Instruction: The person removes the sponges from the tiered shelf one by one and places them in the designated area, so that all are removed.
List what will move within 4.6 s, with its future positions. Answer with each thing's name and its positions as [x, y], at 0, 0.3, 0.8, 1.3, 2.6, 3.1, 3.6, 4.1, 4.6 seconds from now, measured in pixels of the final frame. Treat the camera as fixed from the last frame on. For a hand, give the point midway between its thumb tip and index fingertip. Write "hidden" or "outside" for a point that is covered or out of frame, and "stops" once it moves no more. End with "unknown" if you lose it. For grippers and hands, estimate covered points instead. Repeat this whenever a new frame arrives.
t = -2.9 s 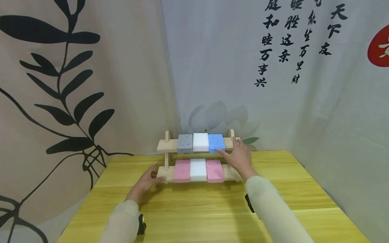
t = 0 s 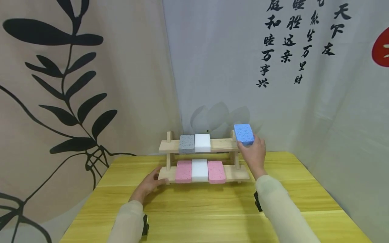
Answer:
blue sponge: [244, 133] [257, 133] [264, 142] [264, 155] [259, 168] stops
right hand: [242, 138] [256, 138] [262, 146] [263, 160] [259, 172] [260, 170] [260, 158] [254, 142] [235, 135]

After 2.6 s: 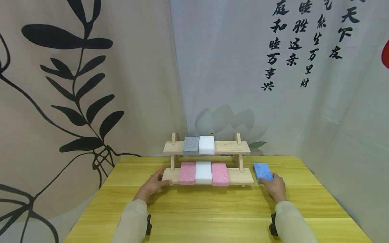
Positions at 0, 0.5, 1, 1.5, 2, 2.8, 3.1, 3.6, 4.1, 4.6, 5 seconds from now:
white sponge: [207, 144] [207, 144] [207, 144] [207, 144] [207, 144] [207, 144] [207, 144] [206, 143] [206, 143] [212, 140] [217, 137]
right hand: [263, 176] [264, 174] [265, 161] [259, 145] [240, 138] [212, 141] [205, 142] [202, 146] [202, 147] [209, 144] [215, 141]

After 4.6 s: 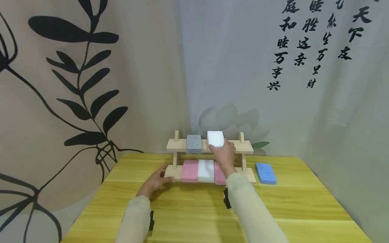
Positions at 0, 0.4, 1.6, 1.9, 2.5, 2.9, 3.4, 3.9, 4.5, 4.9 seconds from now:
white sponge: [216, 139] [221, 136] [268, 134] [280, 139] [288, 154] [285, 159] [286, 166] [285, 171] [285, 172] [283, 174]
right hand: [213, 143] [219, 140] [266, 137] [278, 142] [285, 156] [283, 163] [283, 169] [283, 173] stops

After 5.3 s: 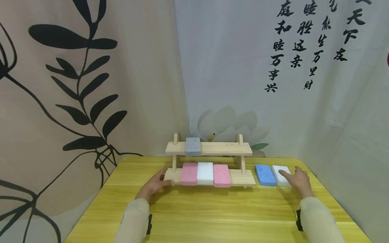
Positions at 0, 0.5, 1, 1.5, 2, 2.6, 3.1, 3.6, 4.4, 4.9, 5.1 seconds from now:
gray sponge: [193, 146] [193, 146] [193, 146] [193, 146] [193, 146] [193, 146] [193, 145] [193, 145] [196, 146] [203, 146] [207, 146]
right hand: [285, 168] [278, 155] [264, 142] [244, 139] [222, 139] [197, 146] [190, 149] [188, 149] [193, 149] [200, 150] [204, 149]

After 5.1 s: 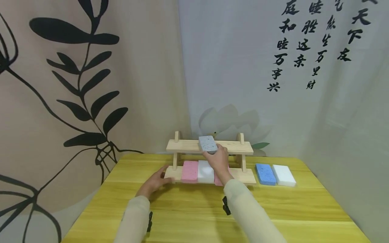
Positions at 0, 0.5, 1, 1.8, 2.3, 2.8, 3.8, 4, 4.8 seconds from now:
gray sponge: [208, 144] [223, 145] [242, 142] [277, 143] [292, 151] [300, 161] [307, 173] [306, 175] [305, 178]
right hand: [205, 148] [222, 148] [242, 145] [275, 147] [291, 154] [300, 165] [306, 176] [306, 177] [305, 179]

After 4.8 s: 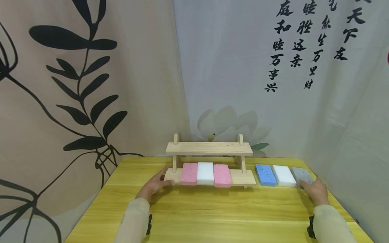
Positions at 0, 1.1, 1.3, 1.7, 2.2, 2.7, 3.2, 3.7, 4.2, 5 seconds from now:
right hand: [305, 179] [283, 164] [276, 164] [262, 163] [240, 165] [227, 172] [222, 176] [219, 177] [218, 178] [221, 178]

